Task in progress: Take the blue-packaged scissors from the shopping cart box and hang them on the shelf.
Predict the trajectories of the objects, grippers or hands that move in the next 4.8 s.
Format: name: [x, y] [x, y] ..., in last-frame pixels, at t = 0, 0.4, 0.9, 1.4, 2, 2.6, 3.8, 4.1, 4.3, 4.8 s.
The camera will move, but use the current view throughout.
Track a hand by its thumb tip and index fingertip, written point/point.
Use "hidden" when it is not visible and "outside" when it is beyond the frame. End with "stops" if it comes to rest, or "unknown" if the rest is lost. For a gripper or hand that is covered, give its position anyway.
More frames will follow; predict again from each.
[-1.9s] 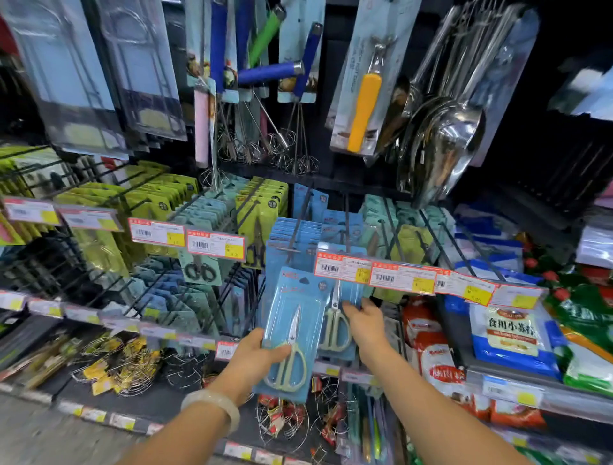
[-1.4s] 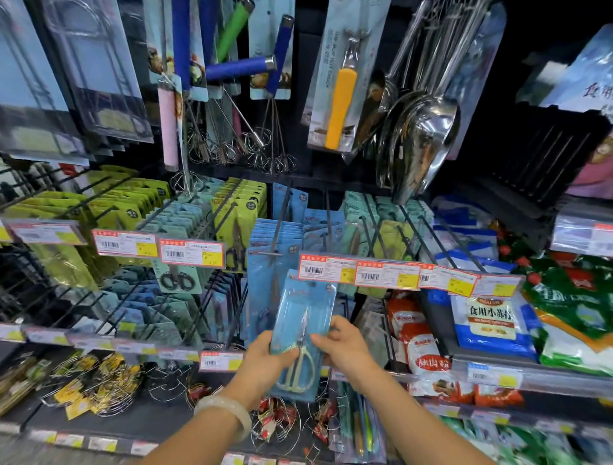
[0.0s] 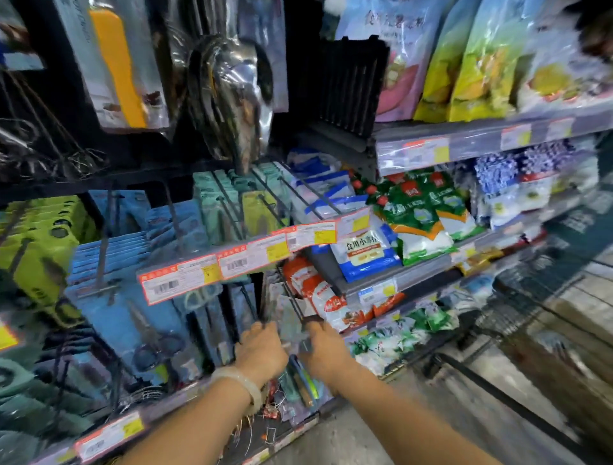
blue-packaged scissors: hidden hidden hidden [545, 341] [545, 341] [568, 318] [572, 288] [568, 274] [547, 273] [440, 346]
blue-packaged scissors: hidden hidden hidden [590, 345] [590, 345] [590, 345] outside outside [588, 273] [461, 316]
left hand: [290, 345]/[275, 327] [461, 339]/[449, 317] [596, 321]/[578, 301] [571, 295]/[560, 287] [541, 310]/[533, 307] [583, 315]/[572, 305] [586, 287]/[573, 282] [586, 281]/[569, 274] [571, 278]/[548, 271] [467, 358]/[443, 340]
right hand: [298, 348]/[306, 326] [464, 341]/[469, 326] outside [598, 328]/[599, 333] [559, 336]/[559, 343] [604, 316]/[605, 317] outside outside [594, 295]/[589, 288] [476, 341]/[466, 327]

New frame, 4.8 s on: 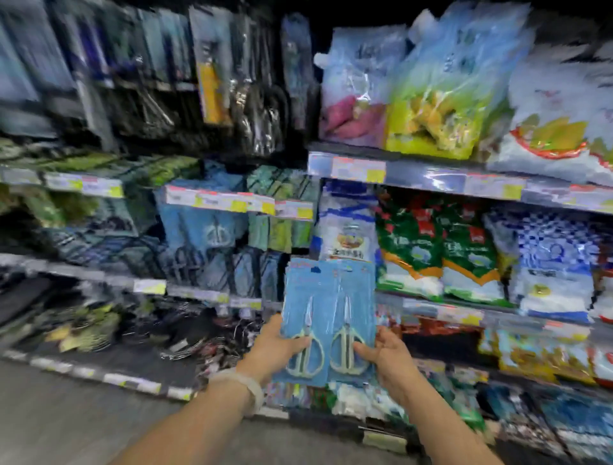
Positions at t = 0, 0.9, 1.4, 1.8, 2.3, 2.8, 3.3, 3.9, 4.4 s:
blue-packaged scissors: [307, 324] [129, 280] [148, 258] [146, 251] [151, 252] [168, 258] [195, 232] [196, 216] [196, 216]
blue-packaged scissors: [351, 321] [190, 248] [200, 236] [201, 235] [204, 234] hidden hidden hidden hidden
left hand: [311, 335]/[307, 317] [126, 292]/[123, 286] [141, 269]/[142, 263] [142, 263]/[141, 254] [148, 264]/[150, 254] [165, 269]/[166, 259] [184, 239]/[181, 243] [189, 258]/[185, 240] [255, 314]/[282, 292]
right hand: [352, 349]/[353, 336] [191, 260]/[200, 254] [199, 251]/[202, 247] [194, 255]/[197, 250] [200, 251]/[203, 248] [179, 255]/[187, 256] [205, 231]/[211, 226] [216, 242]/[237, 241] [270, 329]/[297, 307]

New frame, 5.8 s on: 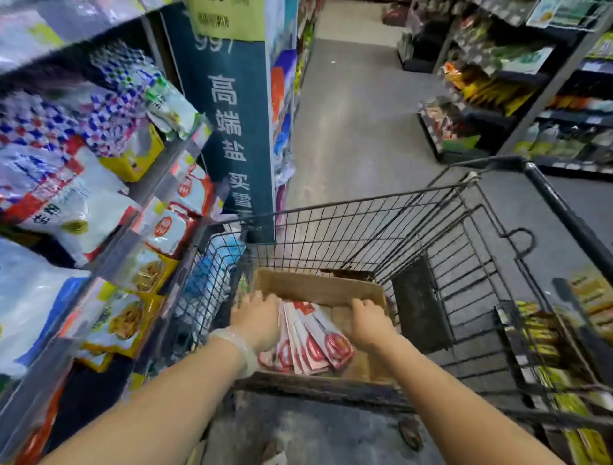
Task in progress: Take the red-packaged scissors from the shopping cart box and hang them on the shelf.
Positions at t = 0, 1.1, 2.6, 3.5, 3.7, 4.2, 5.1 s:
red scissors in white pack with red bottom stripe: hidden [284, 323] [274, 332] [255, 300] [223, 355] outside hidden
red scissors in white and red pack: [323, 334] [311, 331] [310, 336] [298, 285] [273, 321] outside hidden
left hand: [276, 323]/[273, 298] [296, 337]/[286, 333] [274, 336]/[269, 334] [258, 312]/[258, 300] [232, 368]/[223, 355] outside unknown
right hand: [343, 326]/[351, 303] [307, 340]/[319, 336] [304, 346]/[322, 344] [302, 301]/[300, 289] [280, 332]/[274, 318] outside unknown

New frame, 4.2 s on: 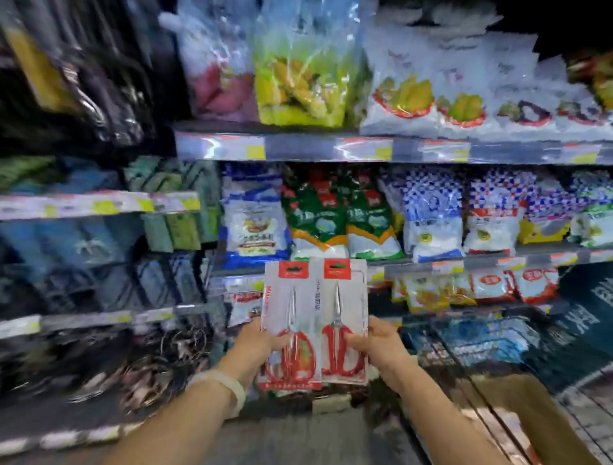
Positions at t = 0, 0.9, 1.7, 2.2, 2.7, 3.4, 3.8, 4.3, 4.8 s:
red scissors in white pack with red bottom stripe: [291, 324] outside outside outside outside outside outside outside outside
red scissors in white and red pack: [342, 320] outside outside outside outside hidden hidden hidden hidden
left hand: [299, 335]/[292, 327] outside outside outside outside outside outside outside outside
right hand: [343, 342]/[343, 327] outside outside outside outside outside outside outside outside

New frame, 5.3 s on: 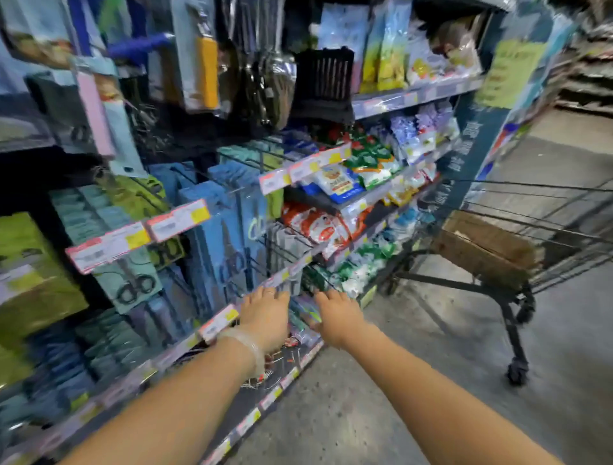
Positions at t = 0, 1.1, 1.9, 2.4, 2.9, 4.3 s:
red scissors in white and red pack: hidden [474, 245] [474, 245] [477, 248] [473, 252] [457, 235]
left hand: [284, 321]/[284, 289] [450, 206]/[450, 198] [480, 205]/[473, 204] [473, 235]/[467, 235] [467, 238]/[460, 238] [457, 235]/[449, 233]
right hand: [314, 320]/[318, 291] [467, 218]/[471, 212] [495, 221]/[496, 220] [474, 249]/[479, 254] [465, 249]/[476, 259] [466, 250]/[473, 260]

